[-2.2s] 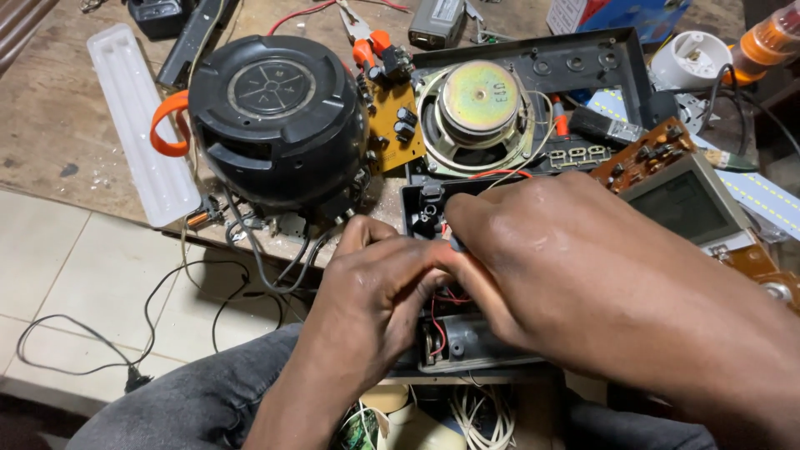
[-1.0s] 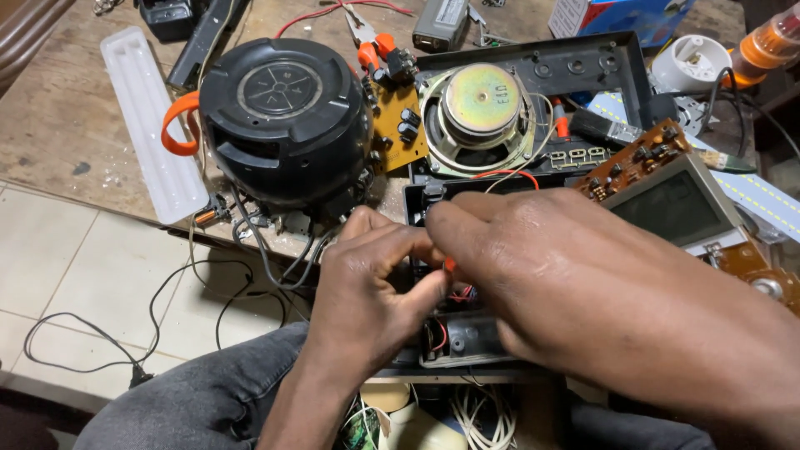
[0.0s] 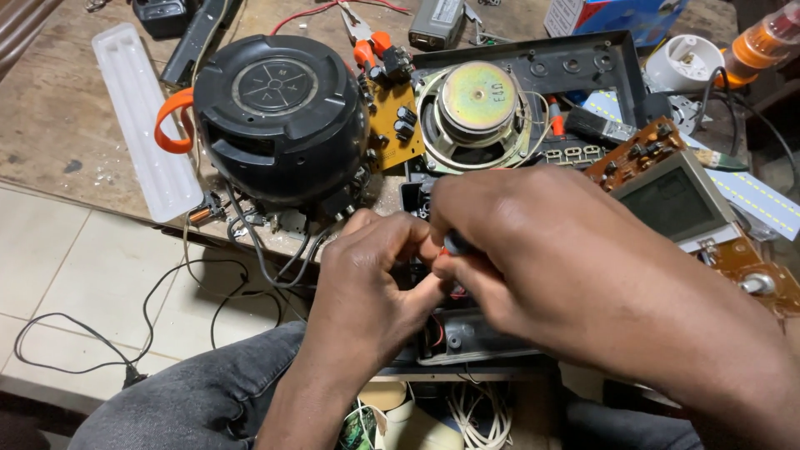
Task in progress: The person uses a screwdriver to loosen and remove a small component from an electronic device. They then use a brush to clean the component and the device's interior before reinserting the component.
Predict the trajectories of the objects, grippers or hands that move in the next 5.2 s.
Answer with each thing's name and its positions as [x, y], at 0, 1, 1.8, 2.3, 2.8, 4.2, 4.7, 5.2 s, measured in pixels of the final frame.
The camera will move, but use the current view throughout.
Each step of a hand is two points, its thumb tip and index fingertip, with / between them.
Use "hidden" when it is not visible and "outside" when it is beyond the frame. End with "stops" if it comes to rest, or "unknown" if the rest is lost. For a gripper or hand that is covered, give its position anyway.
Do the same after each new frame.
orange screwdriver with gray cap: [449, 247] [442, 247] [470, 239] [450, 244] [456, 243] [463, 277] stops
left hand: [451, 266]/[430, 264] [446, 273]/[447, 235] [450, 270]/[437, 264] [451, 270]/[451, 240] [459, 266]/[458, 256] [449, 297]/[469, 286] [453, 294]/[474, 275] [463, 296]/[464, 278]
right hand: [445, 261]/[472, 254] [439, 257]/[454, 251] [435, 254]/[468, 239] [460, 258]/[438, 242] [458, 258]/[445, 247] [460, 298]/[464, 280] [472, 293]/[467, 275] [457, 310]/[469, 269]

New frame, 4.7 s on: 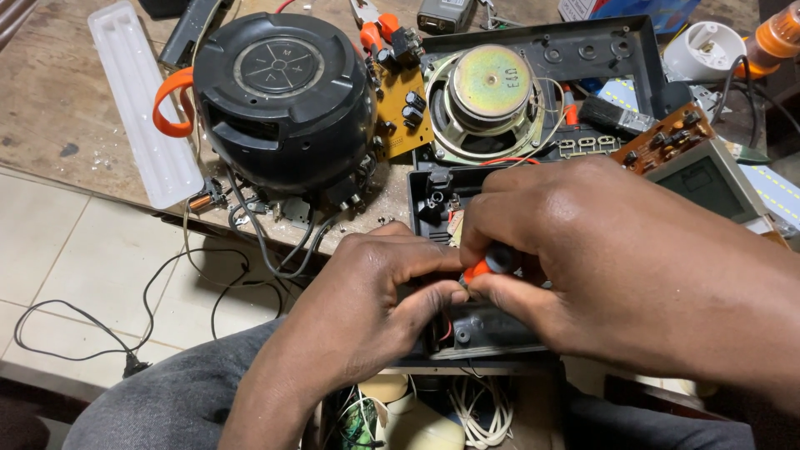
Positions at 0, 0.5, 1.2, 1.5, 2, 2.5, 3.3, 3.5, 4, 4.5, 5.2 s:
orange screwdriver with gray cap: [476, 270] [475, 273] hidden hidden hidden [454, 274] [452, 275] [460, 282] [457, 282] [456, 254] [462, 268]
left hand: [462, 290]/[483, 270] [472, 292]/[473, 273] [440, 294]/[457, 301] [432, 286]/[462, 286] [476, 318]/[470, 291] [476, 293]/[467, 285] [466, 289]/[454, 285] [465, 309]/[480, 272] [475, 287]/[447, 276] [440, 289]/[427, 277] [451, 292]/[479, 270]
right hand: [481, 289]/[477, 271] [465, 306]/[477, 264] [453, 279]/[506, 292] [453, 282]/[500, 296] [481, 299]/[484, 291] [494, 288]/[508, 286] [471, 283]/[494, 280] [532, 302]/[491, 303] [498, 294]/[493, 297] [448, 266]/[504, 270] [468, 309]/[423, 268]

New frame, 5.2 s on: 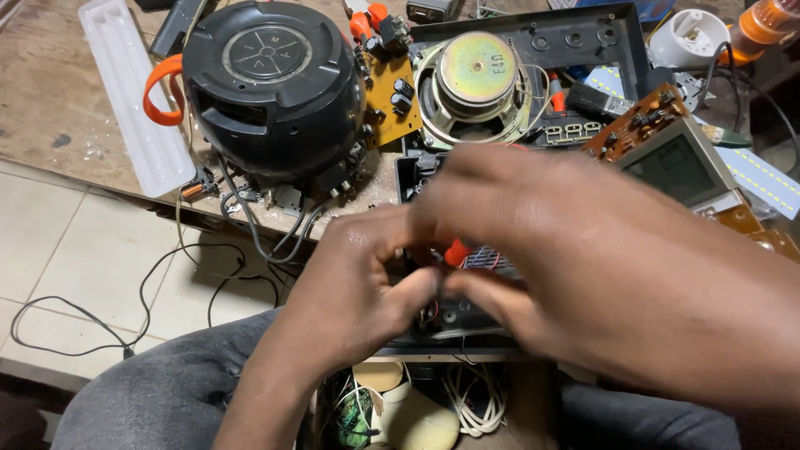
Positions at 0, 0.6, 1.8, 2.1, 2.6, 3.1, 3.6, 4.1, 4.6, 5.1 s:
orange screwdriver with gray cap: [455, 254] [462, 230] [488, 136] [496, 159] [478, 152] [477, 159] [475, 150] [478, 170] [464, 164] [459, 155]
left hand: [445, 279]/[472, 257] [457, 267]/[449, 254] [461, 189]/[473, 159] [469, 256]/[433, 239] [486, 259]/[430, 241] [487, 259]/[431, 231] [487, 254]/[427, 229] [455, 195]/[459, 182] [458, 192]/[478, 160] [470, 182]/[476, 145]
right hand: [461, 294]/[416, 254] [441, 257]/[458, 235] [469, 149]/[495, 155] [483, 173]/[501, 169] [468, 150]/[484, 161] [473, 144]/[482, 150] [457, 171]/[470, 154] [507, 191]/[470, 167] [497, 164]/[432, 149] [484, 151]/[461, 122]

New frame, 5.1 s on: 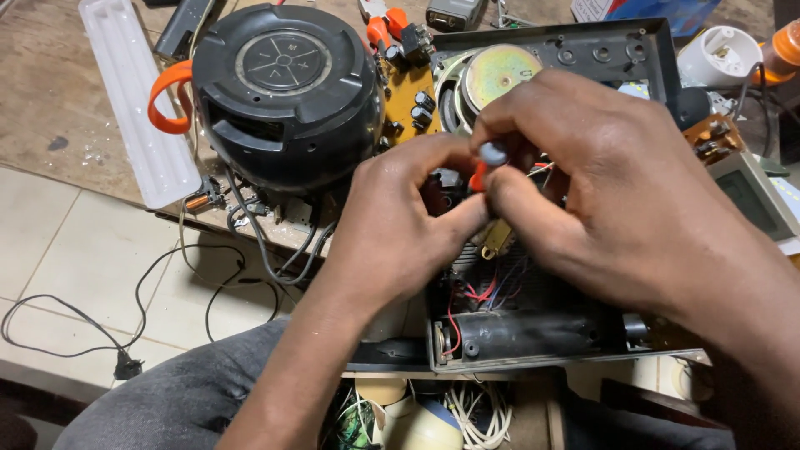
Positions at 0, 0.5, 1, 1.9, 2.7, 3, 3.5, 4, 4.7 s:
orange screwdriver with gray cap: [481, 174] [482, 166] [486, 160] [500, 156] [488, 173] [480, 164] [432, 100] [425, 111] [416, 271]
left hand: [487, 199]/[495, 161] [490, 191]/[493, 154] [469, 193]/[483, 171] [450, 204]/[490, 170] [483, 204]/[497, 161] [482, 191]/[502, 173] [455, 121]/[466, 97] [447, 129]/[459, 118] [442, 307]/[459, 300]
right hand: [509, 171]/[485, 140] [546, 173]/[459, 134] [481, 167]/[472, 147] [456, 183]/[519, 141] [477, 153]/[553, 141] [459, 198]/[506, 127] [466, 272]/[512, 279] [481, 289]/[515, 296] [499, 297]/[524, 293]

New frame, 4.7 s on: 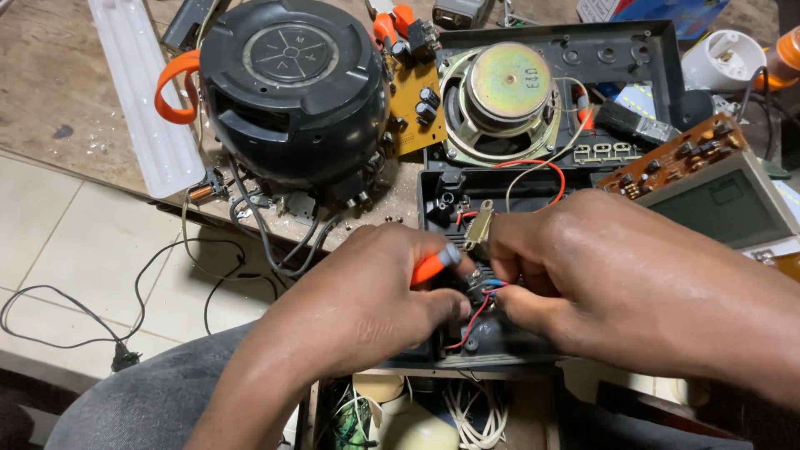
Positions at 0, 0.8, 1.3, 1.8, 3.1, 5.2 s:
orange screwdriver with gray cap: [426, 269] [429, 267] [369, 202] [383, 198] [358, 177] [381, 145]
small brass-framed transformer with wires: [479, 226] [487, 233] [497, 235] [485, 210] [488, 238] [433, 188]
paintbrush with green-tipped handle: [655, 130] [655, 130] [655, 130] [655, 130] [655, 130] [712, 22]
left hand: [452, 305]/[468, 298] [454, 283]/[431, 306] [414, 204]/[429, 215] [435, 199]/[450, 213] [378, 186]/[399, 175] [426, 210]/[454, 153]
right hand: [509, 296]/[534, 293] [504, 264]/[508, 208] [512, 266]/[510, 222] [500, 251]/[501, 189] [526, 263]/[473, 206] outside/[744, 46]

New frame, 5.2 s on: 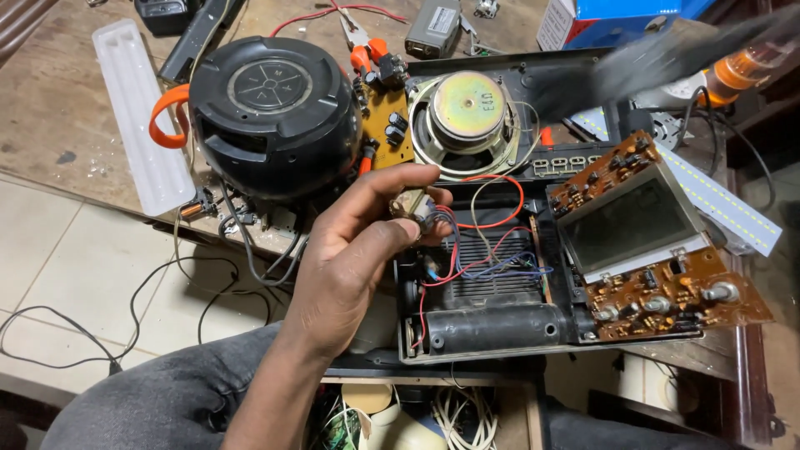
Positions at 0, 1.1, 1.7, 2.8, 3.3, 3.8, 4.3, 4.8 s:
small brass-framed transformer with wires: [415, 209] [410, 195] [435, 218] [443, 235] [444, 236] [445, 237] [448, 239] [467, 248]
paintbrush with green-tipped handle: [650, 63] [525, 179] [570, 131] hidden [489, 209] [503, 210] [519, 182] [540, 218]
left hand: [410, 228]/[434, 176] [407, 209]/[432, 165] [439, 240]/[446, 190] [455, 257]/[463, 214] [467, 276]/[479, 215] [474, 281]/[466, 184] [474, 276]/[469, 196] [474, 279]/[470, 229]
right hand: [735, 110]/[687, 78] [454, 176]/[469, 187] [478, 149]/[494, 168] unknown

